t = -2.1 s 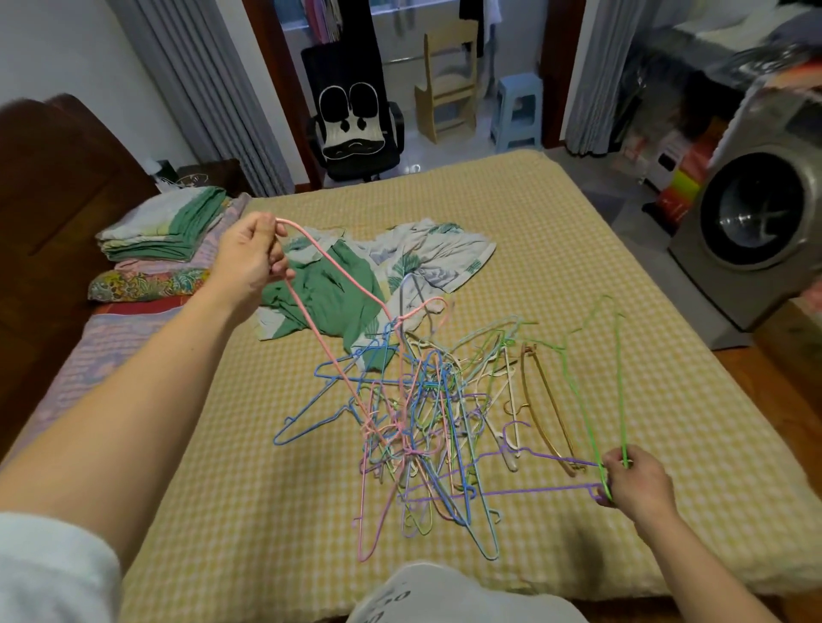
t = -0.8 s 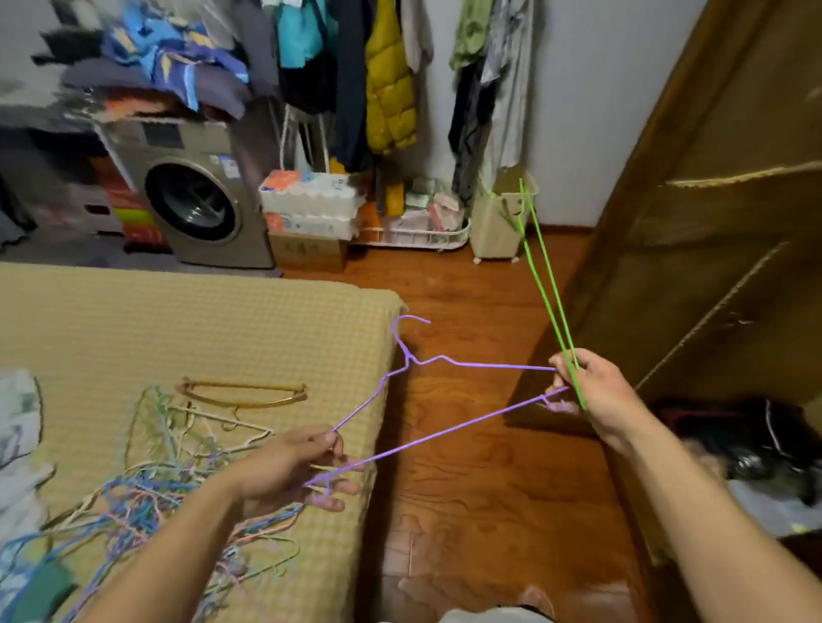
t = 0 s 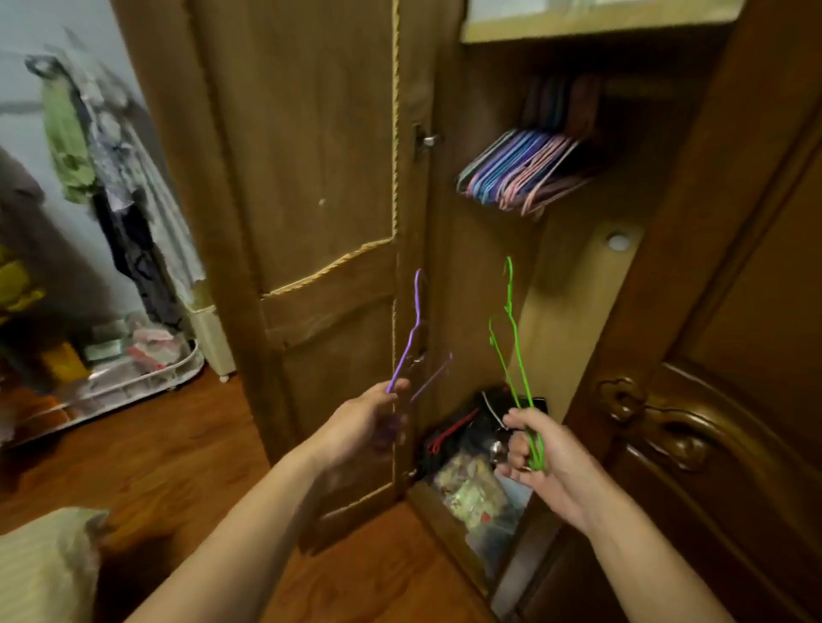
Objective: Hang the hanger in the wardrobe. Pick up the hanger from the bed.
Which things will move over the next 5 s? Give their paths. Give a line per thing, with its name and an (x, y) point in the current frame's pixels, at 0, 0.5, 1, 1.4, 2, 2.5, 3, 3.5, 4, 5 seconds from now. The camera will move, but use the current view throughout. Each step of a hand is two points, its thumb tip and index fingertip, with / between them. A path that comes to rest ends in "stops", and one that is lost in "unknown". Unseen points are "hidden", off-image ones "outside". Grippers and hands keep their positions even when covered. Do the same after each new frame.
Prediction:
green wire hanger: (515, 360) (559, 262) (579, 153) (580, 149) (574, 146) (559, 145) (551, 135) (550, 155) hidden hidden
purple wire hanger: (417, 353) (515, 268) (574, 156) (575, 155) (562, 150) (565, 157) (565, 157) (565, 157) hidden hidden
left hand: (394, 398)/(412, 386) (487, 287)/(504, 283) (546, 159)/(561, 150) (556, 150)/(566, 164) (534, 171)/(533, 170) (498, 172)/(509, 159) (491, 174)/(496, 162) (418, 225)/(426, 226) outside unknown
right hand: (506, 415)/(501, 422) (545, 297)/(540, 305) (570, 193)/(560, 212) (573, 181)/(570, 197) (573, 169)/(579, 174) (551, 162)/(554, 182) (542, 154)/(572, 147) (440, 203)/(430, 206) (59, 503)/(43, 532) outside

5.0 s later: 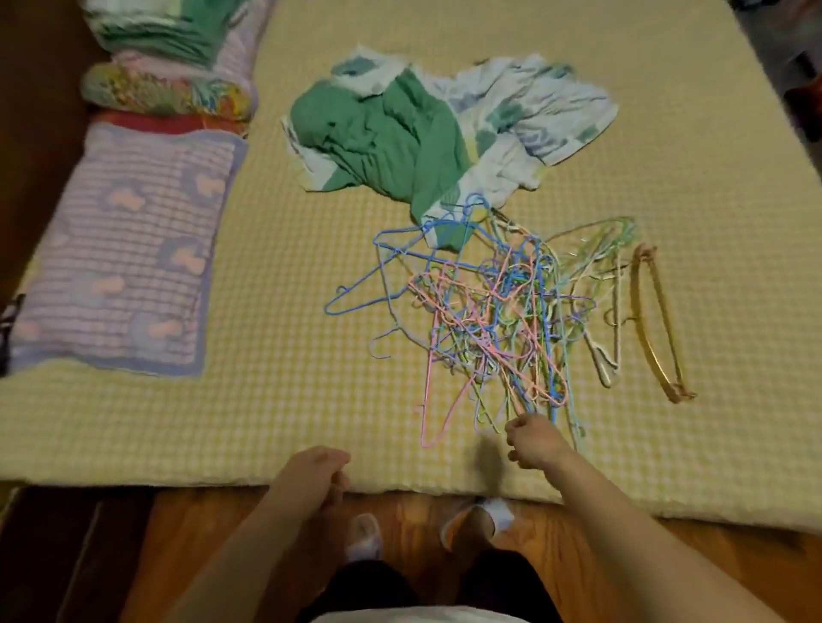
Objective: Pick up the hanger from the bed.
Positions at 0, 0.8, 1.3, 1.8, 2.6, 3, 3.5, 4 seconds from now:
salmon pink hanger: (495, 337) (495, 337) (495, 337) (495, 337) (500, 335) (630, 246) outside outside
pale lavender-blue hanger: (417, 321) (416, 312) (345, 264) (362, 363) (366, 322) (463, 201) (627, 523) outside
left hand: (339, 461)/(349, 467) (347, 441)/(358, 447) (403, 364)/(397, 332) (337, 417)/(348, 397) (370, 368)/(382, 357) (429, 316)/(451, 294) (516, 344)/(513, 352) (550, 313)/(541, 287)
right hand: (512, 433)/(508, 440) (490, 356)/(479, 360) (391, 403)/(382, 388) (565, 416)/(570, 422) (562, 382)/(558, 372) (668, 354)/(688, 340) outside outside

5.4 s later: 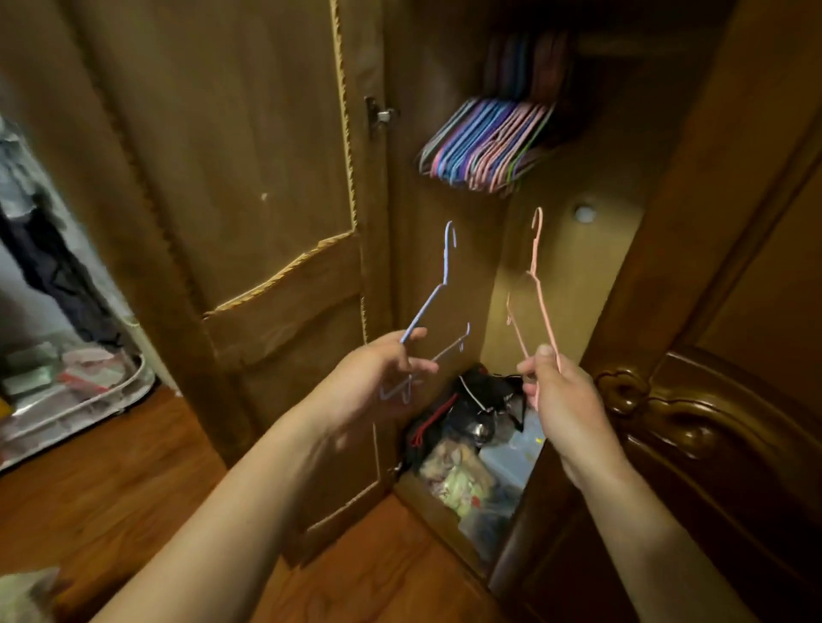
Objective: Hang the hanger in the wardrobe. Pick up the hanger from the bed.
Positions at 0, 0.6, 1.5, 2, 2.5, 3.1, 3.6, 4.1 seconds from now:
salmon pink hanger: (533, 306) (580, 138) (577, 105) (562, 104) (529, 119) (518, 136) hidden hidden
pale lavender-blue hanger: (434, 321) (522, 151) (548, 119) (532, 141) (532, 141) (532, 141) hidden hidden
left hand: (414, 367)/(429, 333) (496, 189)/(515, 173) (542, 140)/(554, 141) (487, 158)/(497, 156) (446, 148)/(454, 144) (384, 223)/(398, 225) (92, 607)/(119, 589) unknown
right hand: (542, 343)/(515, 371) (584, 182)/(556, 210) (593, 136)/(565, 164) (558, 130)/(560, 146) (514, 148)/(525, 164) (403, 203)/(398, 210) (153, 481)/(158, 506) unknown

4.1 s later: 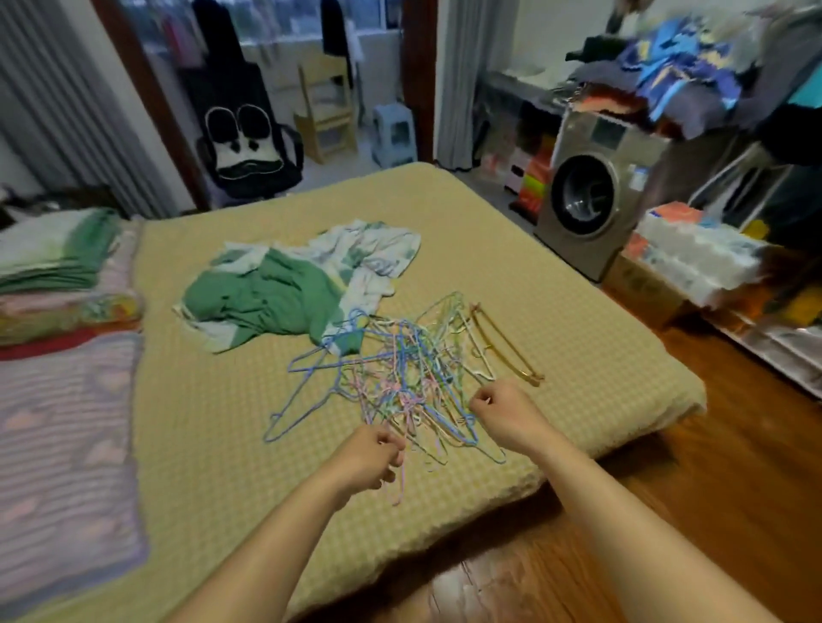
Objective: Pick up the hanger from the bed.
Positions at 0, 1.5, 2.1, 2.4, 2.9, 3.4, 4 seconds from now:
blue wire hanger: (308, 392) (313, 410) (252, 475) (264, 467) (265, 419) (302, 361) (286, 384)
bright pink hanger: (392, 430) (392, 430) (393, 418) (394, 419) (399, 398) (427, 386) (420, 393)
left hand: (388, 450)/(403, 451) (287, 468)/(277, 458) (290, 548)/(264, 563) (302, 538)/(282, 550) (293, 494)/(283, 499) (308, 436)/(315, 440) (311, 459)/(317, 464)
right hand: (473, 405)/(475, 422) (384, 443)/(382, 450) (395, 469)/(408, 468) (402, 471)/(407, 479) (411, 423)/(401, 416) (455, 395)/(445, 401) (460, 425)/(449, 418)

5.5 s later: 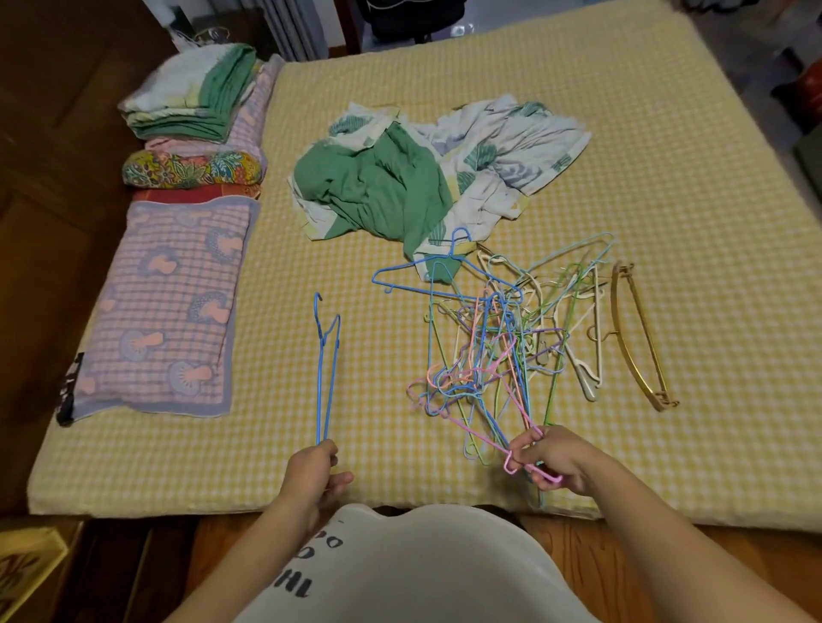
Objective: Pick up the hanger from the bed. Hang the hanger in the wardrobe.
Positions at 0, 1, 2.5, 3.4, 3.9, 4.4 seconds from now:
bright pink hanger: (488, 411) (463, 357) hidden hidden hidden hidden
right hand: (518, 460)/(514, 455) (480, 396)/(478, 388) unknown

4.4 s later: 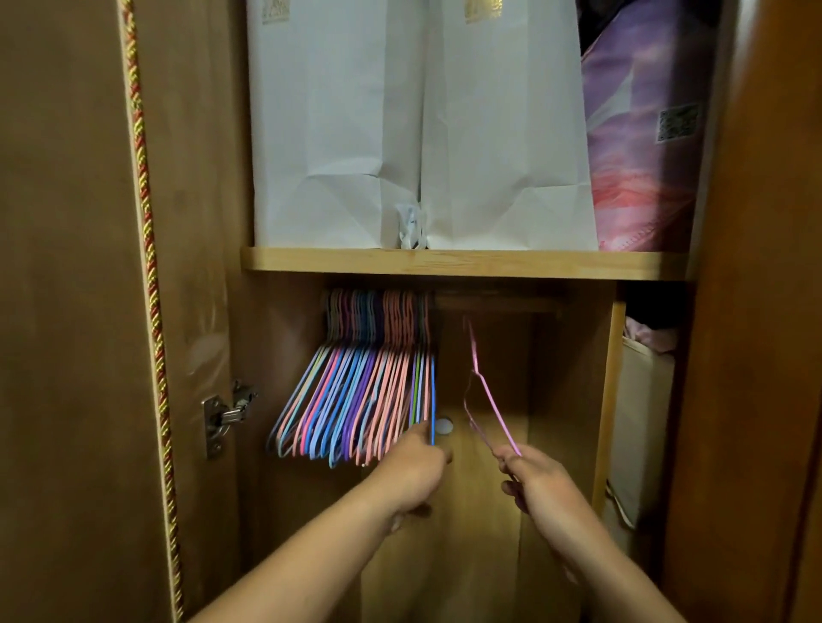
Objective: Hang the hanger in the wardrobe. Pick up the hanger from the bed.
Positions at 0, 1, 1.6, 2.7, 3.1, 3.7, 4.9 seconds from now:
blue wire hanger: (433, 392) (442, 406) hidden hidden hidden hidden hidden
bright pink hanger: (485, 398) (447, 407) hidden hidden hidden hidden hidden
left hand: (444, 448)/(434, 419) (319, 472)/(330, 469) unknown
right hand: (502, 449)/(487, 447) (382, 428)/(374, 413) unknown

